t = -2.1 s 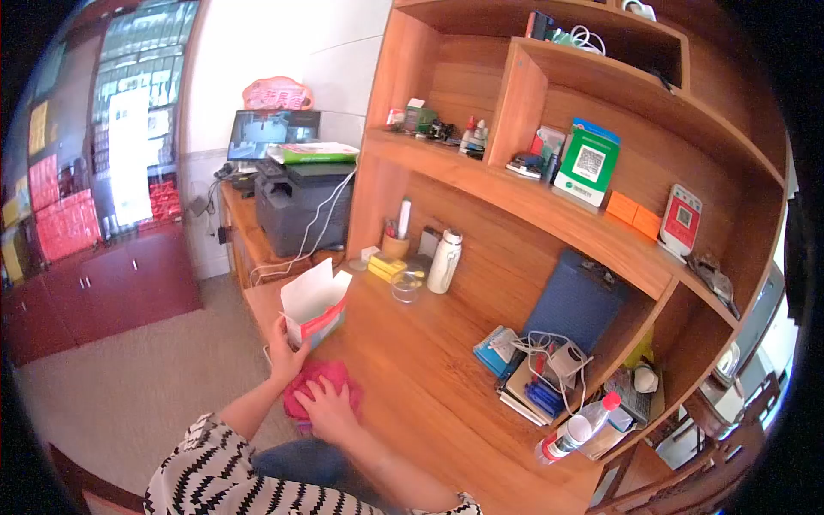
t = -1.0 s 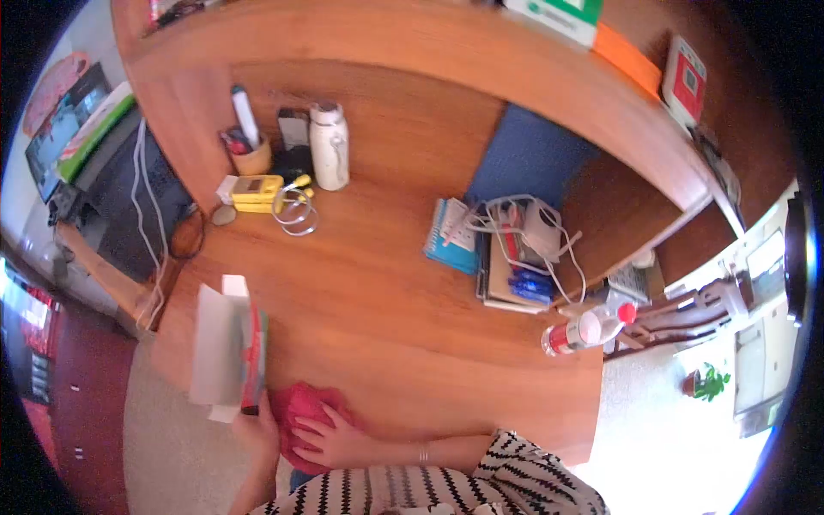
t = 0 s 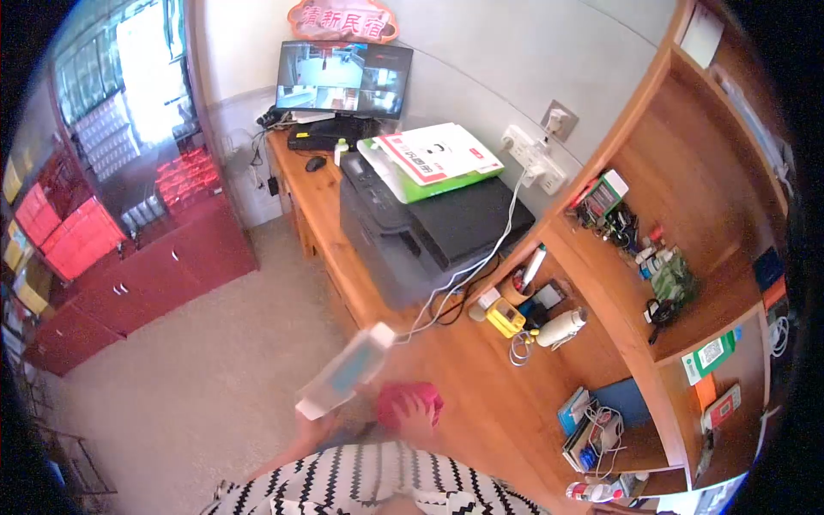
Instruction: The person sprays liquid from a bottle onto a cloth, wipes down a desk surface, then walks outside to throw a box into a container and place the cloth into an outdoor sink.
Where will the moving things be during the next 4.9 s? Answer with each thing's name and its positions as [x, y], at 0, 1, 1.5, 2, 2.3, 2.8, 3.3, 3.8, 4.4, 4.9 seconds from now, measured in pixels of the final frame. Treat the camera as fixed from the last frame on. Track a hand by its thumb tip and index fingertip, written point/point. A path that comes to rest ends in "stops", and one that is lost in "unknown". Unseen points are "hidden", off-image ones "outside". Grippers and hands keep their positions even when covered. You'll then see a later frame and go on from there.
open white and red cardboard box: [345, 372] [256, 332] [270, 302] [174, 267] [189, 250] [220, 197] [237, 176] [235, 157] [241, 156] [247, 155]
pink cloth: [408, 406] [383, 346] [344, 276] [330, 250] [336, 263] [313, 209] [367, 152] [362, 172] [329, 193] [329, 193]
left hand: [338, 405]/[330, 392] [271, 371]/[249, 356] [277, 336]/[263, 321] [186, 296]/[166, 286] [192, 282]/[180, 271] [218, 221]/[208, 209] [233, 193]/[226, 182] [230, 173]/[227, 166] [230, 173]/[230, 165] [241, 172]/[239, 165]
right hand: [393, 427]/[395, 404] [375, 356]/[385, 339] [339, 276]/[342, 263] [323, 265]/[329, 242] [319, 270]/[334, 251] [312, 211]/[318, 200] [367, 148]/[378, 144] [353, 166]/[359, 170] [320, 168]/[335, 160] [357, 135]/[366, 136]

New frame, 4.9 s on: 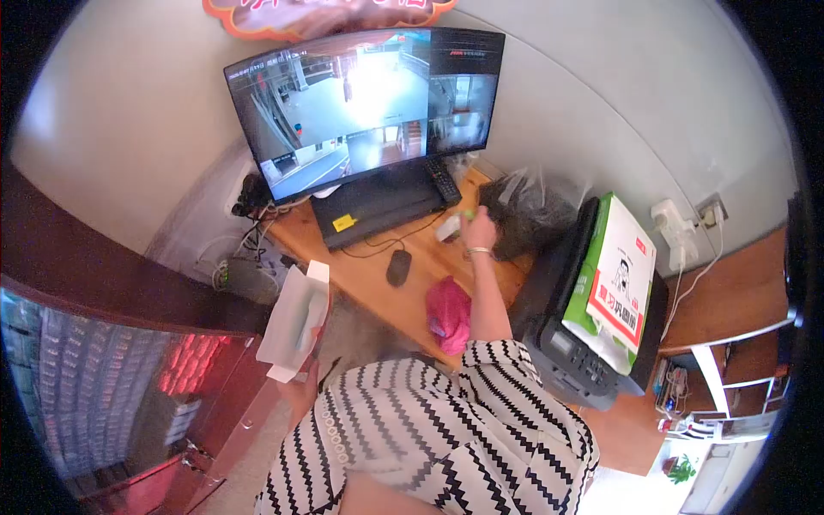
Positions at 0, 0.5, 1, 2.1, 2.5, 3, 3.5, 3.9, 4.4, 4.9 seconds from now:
open white and red cardboard box: [295, 322] [303, 311] [310, 311] [318, 310] [352, 300] [359, 261] stops
pink cloth: [449, 314] [449, 314] [449, 314] [449, 314] [449, 314] [449, 314] [449, 314] [452, 315] [401, 331] [403, 326]
small white bottle with green cap: [452, 227] [481, 167] [480, 168] [485, 169] stops
small white spray bottle: hidden hidden hidden [487, 156] [492, 189] [417, 282] [384, 327] [378, 325] [385, 342] [388, 338]
left hand: [317, 362]/[299, 348] [321, 350]/[302, 337] [322, 345]/[305, 329] [335, 349]/[322, 332] [347, 333]/[335, 318] [366, 303]/[349, 283] [390, 338]/[373, 305] [390, 342]/[380, 309] [390, 355]/[390, 326] [390, 353]/[390, 321]
right hand: [463, 217]/[477, 213] [487, 159]/[494, 157] [483, 163]/[490, 157] [486, 150]/[496, 147] [508, 186]/[511, 188] [430, 283]/[437, 275] [397, 324]/[400, 316] [439, 323]/[447, 304] [399, 324]/[392, 310] [401, 314]/[394, 300]

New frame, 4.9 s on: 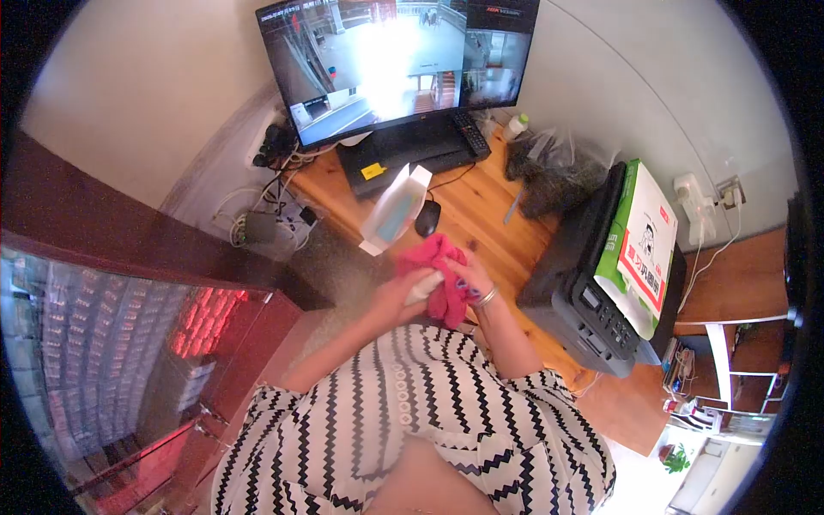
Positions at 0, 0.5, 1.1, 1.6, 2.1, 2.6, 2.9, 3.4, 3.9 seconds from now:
pink cloth: [438, 274] [437, 280] [440, 280] [441, 278] [424, 265] [444, 272] [434, 273] [443, 273] [437, 276]
small white spray bottle: [424, 286] [420, 281] [424, 279] [424, 276] [426, 273] [428, 270] [416, 265] [431, 264] [436, 267]
left hand: [425, 302]/[426, 269] [425, 297]/[424, 263] [425, 297]/[425, 263] [427, 297]/[422, 261] [439, 276]/[417, 235] [439, 292]/[428, 261] [435, 281]/[420, 250] [429, 287]/[426, 255] [428, 282]/[433, 254]
right hand: [439, 260]/[430, 247] [433, 281]/[430, 244] [435, 279]/[434, 248] [431, 276]/[433, 242] [431, 261]/[435, 244] [456, 253]/[435, 248] [432, 275]/[430, 235] [451, 263]/[439, 245] [442, 267]/[431, 244]

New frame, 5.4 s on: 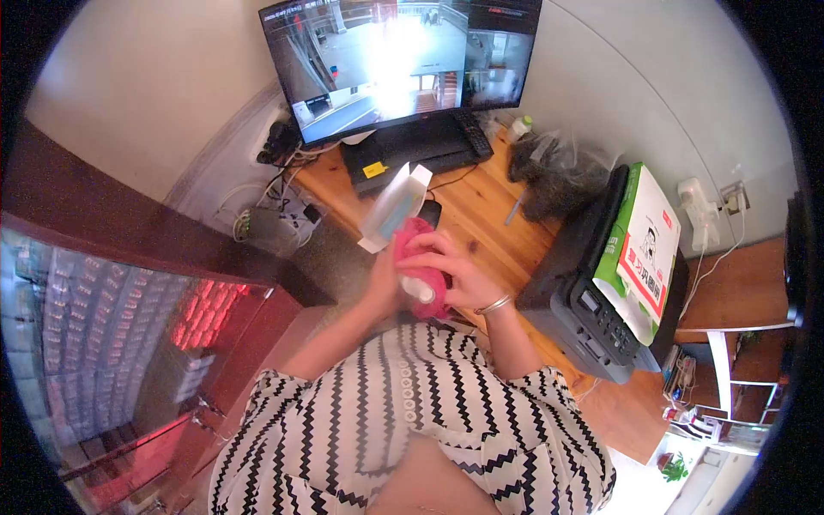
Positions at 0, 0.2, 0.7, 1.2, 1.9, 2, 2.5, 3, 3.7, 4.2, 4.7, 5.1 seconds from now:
pink cloth: [420, 268] [423, 277] [434, 273] [433, 268] [453, 286] [450, 281] [435, 270] [413, 256] [425, 264] [433, 266] [429, 270] [449, 269]
small white spray bottle: [416, 288] [420, 269] [433, 249] [436, 252] [444, 273] [444, 270] [426, 240] [408, 201] [404, 228] stops
left hand: [391, 237]/[421, 241] [387, 239]/[412, 238] [416, 264]/[409, 244] [405, 270]/[403, 247] [437, 301]/[438, 285] [432, 297]/[426, 274] [414, 268]/[402, 244] [414, 252]/[422, 233] [402, 234]/[421, 230] [405, 233]/[421, 228] [403, 234]/[418, 231] [405, 241]/[417, 227]
right hand: [426, 292]/[408, 264] [418, 283]/[414, 255] [433, 256]/[437, 237] [427, 262]/[435, 239] [441, 285]/[446, 265] [439, 284]/[446, 262] [432, 255]/[436, 235] [422, 266]/[414, 222] [423, 255]/[427, 237] [428, 252]/[431, 235] [423, 255]/[430, 240] [467, 237]/[454, 229]

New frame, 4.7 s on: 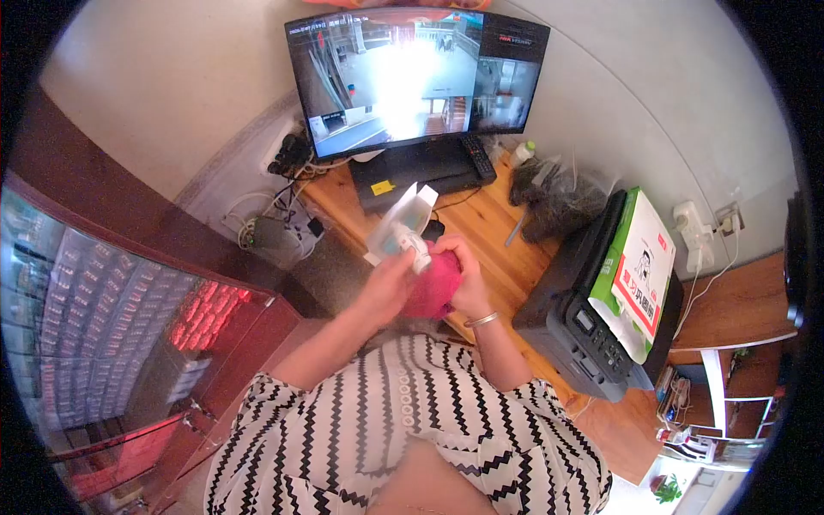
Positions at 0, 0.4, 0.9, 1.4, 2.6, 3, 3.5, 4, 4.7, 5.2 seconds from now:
pink cloth: [433, 283] [451, 284] [436, 275] [438, 298] [432, 282] [433, 285] [431, 277] [445, 280] [447, 287] [460, 282]
small white spray bottle: [412, 247] [414, 245] [432, 242] [432, 272] [407, 245] [416, 252] [409, 252] [421, 267] [415, 268] [429, 277]
left hand: [409, 248]/[424, 246] [411, 255]/[422, 243] [433, 270]/[423, 247] [438, 282]/[443, 240] [407, 238]/[413, 231] [410, 246]/[412, 233] [411, 259]/[411, 241] [420, 275]/[419, 255] [408, 282]/[408, 257] [414, 287]/[417, 259]
right hand: [428, 269]/[435, 255] [469, 254]/[457, 246] [426, 262]/[428, 236] [440, 259]/[423, 250] [436, 292]/[435, 247] [439, 269]/[443, 247] [437, 262]/[442, 239] [461, 245]/[454, 238] [450, 271]/[451, 257] [458, 265]/[460, 250]

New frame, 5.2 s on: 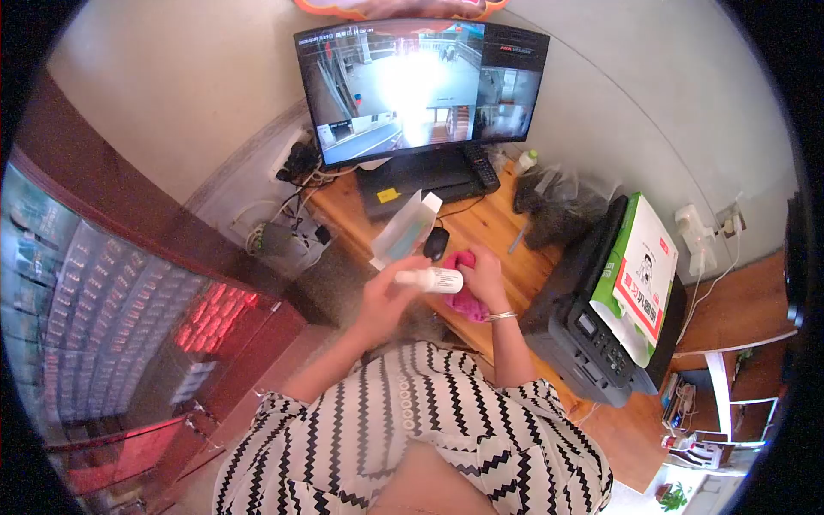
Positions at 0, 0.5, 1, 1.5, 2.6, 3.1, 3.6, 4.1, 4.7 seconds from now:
open white and red cardboard box: [406, 229] [415, 225] [418, 217] [415, 219] [406, 232] [317, 283] [322, 282] [326, 273] [328, 271]
pink cloth: [463, 286] [492, 275] [492, 275] [492, 275] [493, 272] [467, 287] [483, 262] [483, 262] [438, 251]
small white spray bottle: [433, 279] [437, 259] [533, 169] [519, 148] [512, 154] stops
black computer mouse: [435, 243] [435, 243] [435, 243] [435, 243] [435, 243] [435, 243] [436, 238] [459, 215] [461, 220]
left hand: [418, 289]/[421, 262] [437, 276]/[429, 238] [408, 263]/[404, 236] [396, 263]/[388, 248] [399, 269]/[378, 249] [327, 322]/[311, 311] [331, 321]/[315, 310] [337, 315]/[321, 304] [337, 314]/[319, 302]
right hand: [461, 269]/[463, 254] [447, 272]/[447, 234] [527, 168]/[536, 166] [518, 151]/[524, 146] [481, 262]/[491, 250] [454, 285]/[463, 269] [427, 249]/[450, 227] [455, 226]/[474, 207] [425, 251]/[432, 230]

